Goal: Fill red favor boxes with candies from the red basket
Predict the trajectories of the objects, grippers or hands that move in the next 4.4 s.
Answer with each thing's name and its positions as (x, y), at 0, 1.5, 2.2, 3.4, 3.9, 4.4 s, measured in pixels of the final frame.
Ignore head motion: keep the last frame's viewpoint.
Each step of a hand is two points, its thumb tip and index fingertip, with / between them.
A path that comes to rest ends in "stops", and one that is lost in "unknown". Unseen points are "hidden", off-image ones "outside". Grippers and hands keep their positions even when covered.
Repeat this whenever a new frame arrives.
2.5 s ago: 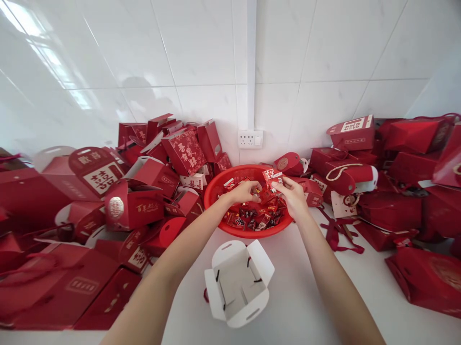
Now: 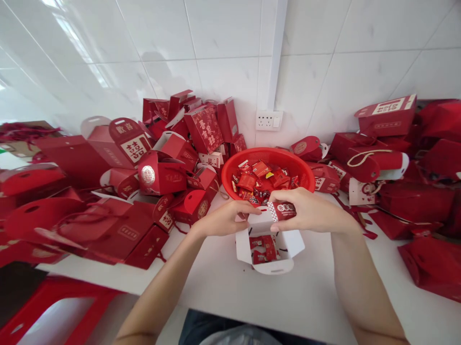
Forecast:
red favor box with gold emblem: (265, 246) (256, 255) (248, 251) (258, 249) (255, 247) (247, 245)
bunch of red candy packets: (281, 211) (253, 261) (253, 261) hidden hidden hidden
left hand: (246, 224)/(265, 218) (237, 235)/(249, 228) (232, 232)/(233, 220) (251, 241)/(251, 222) (256, 252)/(256, 232) (241, 247)/(249, 229)
right hand: (271, 230)/(282, 217) (282, 246)/(269, 230) (276, 240)/(272, 236) (272, 266)/(263, 235) (264, 243)/(262, 221) (262, 246)/(255, 225)

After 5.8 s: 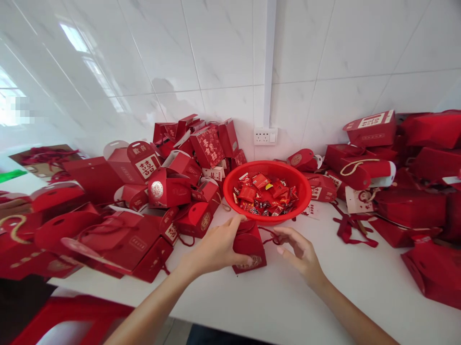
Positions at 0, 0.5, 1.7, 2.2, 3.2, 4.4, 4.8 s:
red favor box with gold emblem: (249, 247) (249, 245) (222, 278) (217, 285) (245, 267) (247, 257) (211, 169)
left hand: (251, 260)/(249, 226) (250, 247)/(255, 229) (238, 241)/(244, 233) (238, 271)/(237, 243) (237, 263)/(242, 245) (246, 276)/(251, 242) (204, 169)/(210, 137)
right hand: (277, 246)/(273, 231) (271, 253)/(266, 238) (266, 263)/(260, 244) (257, 281)/(250, 259) (265, 267)/(255, 250) (265, 262)/(262, 238) (273, 246)/(272, 228)

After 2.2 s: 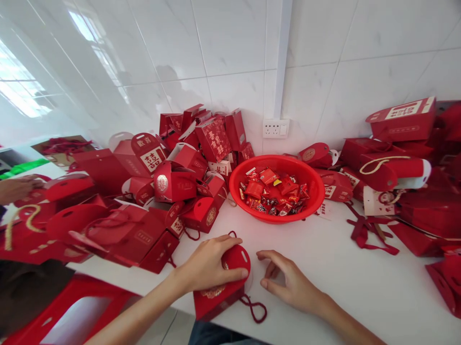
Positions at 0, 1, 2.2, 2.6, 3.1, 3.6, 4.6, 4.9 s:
red favor box with gold emblem: (222, 282) (251, 267) (252, 255) (216, 168) (210, 93) (214, 105) stops
left hand: (243, 271)/(242, 241) (242, 264)/(248, 246) (251, 276)/(257, 241) (208, 166)/(215, 129) (208, 94)/(216, 76) (212, 99)/(216, 83) (228, 105)/(206, 86) (223, 90)/(207, 72)
right hand: (262, 282)/(256, 259) (272, 270)/(261, 252) (272, 265)/(269, 238) (281, 248)/(280, 228) (273, 257)/(272, 231) (269, 251)/(266, 229) (273, 250)/(265, 233) (273, 248)/(266, 232)

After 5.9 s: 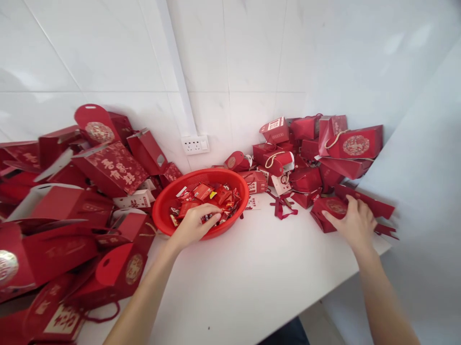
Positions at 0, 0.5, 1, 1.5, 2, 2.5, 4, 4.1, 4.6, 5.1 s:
red favor box with gold emblem: (330, 213) (272, 231) (236, 271) (233, 263) (226, 269) (223, 277) (201, 274) (201, 273) (206, 271) (206, 271)
left hand: (220, 213)/(223, 216) (231, 222)/(236, 217) (227, 289)/(236, 273) (233, 274)/(229, 263) (218, 282)/(235, 243) (222, 306)/(235, 242) (166, 283)/(199, 244) (166, 281)/(199, 244) (188, 223)/(197, 209) (205, 190)/(208, 192)
right hand: (323, 208)/(343, 194) (282, 221)/(277, 215) (240, 236)/(243, 248) (235, 240)/(237, 236) (240, 268)/(221, 266) (223, 299)/(209, 266) (226, 256)/(222, 237) (225, 253)/(222, 236) (213, 197)/(214, 194) (207, 197)/(209, 191)

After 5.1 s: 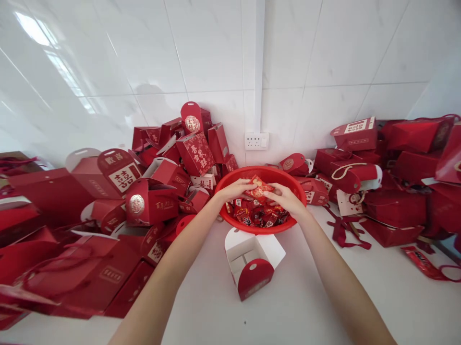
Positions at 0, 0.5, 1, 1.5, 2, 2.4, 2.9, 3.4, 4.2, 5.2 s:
bunch of red snack packets: (261, 189) (282, 181) (282, 184) (282, 184) (288, 181) stops
left hand: (261, 186)/(262, 188) (256, 212)/(260, 204) (254, 196)/(255, 192) (267, 178)/(264, 173) (268, 203)/(272, 200) (265, 214)/(271, 209) (267, 226)/(274, 221) (272, 227)/(279, 218) (261, 190)/(263, 194) (261, 199)/(263, 196)
right hand: (262, 193)/(264, 187) (277, 186)/(281, 182) (278, 181)/(280, 181) (277, 180)/(278, 178) (283, 177)/(285, 175) (280, 181)/(284, 176) stops

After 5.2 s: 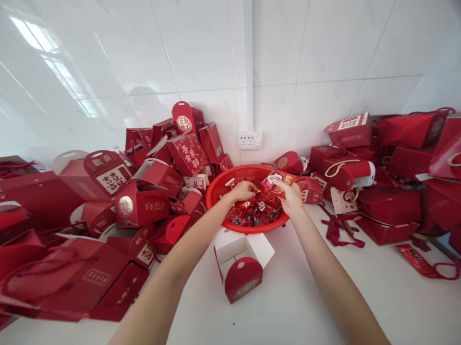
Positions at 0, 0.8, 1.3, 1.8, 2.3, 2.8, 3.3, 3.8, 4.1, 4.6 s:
bunch of red snack packets: (279, 182) (265, 195) (264, 193) (256, 201) (261, 202) (265, 207) (274, 199) stops
small red and white wrapped candy: (255, 190) (240, 201) (236, 192) (230, 192) (233, 196) (236, 204) (240, 202) stops
left hand: (255, 198)/(257, 195) (244, 208)/(246, 204) (239, 197)/(242, 191) (233, 196)/(233, 193) (234, 197)/(232, 210) (236, 200)/(240, 205) (238, 198)/(241, 202) (233, 195)/(239, 198) (237, 199)/(237, 196) (236, 200)/(236, 197)
right hand: (271, 180)/(275, 175) (260, 195)/(255, 187) (259, 189)/(254, 182) (248, 198)/(243, 187) (252, 203)/(248, 190) (252, 213)/(245, 196) (262, 202)/(259, 187) (258, 198)/(257, 186) (260, 194)/(261, 186) (261, 197)/(262, 185)

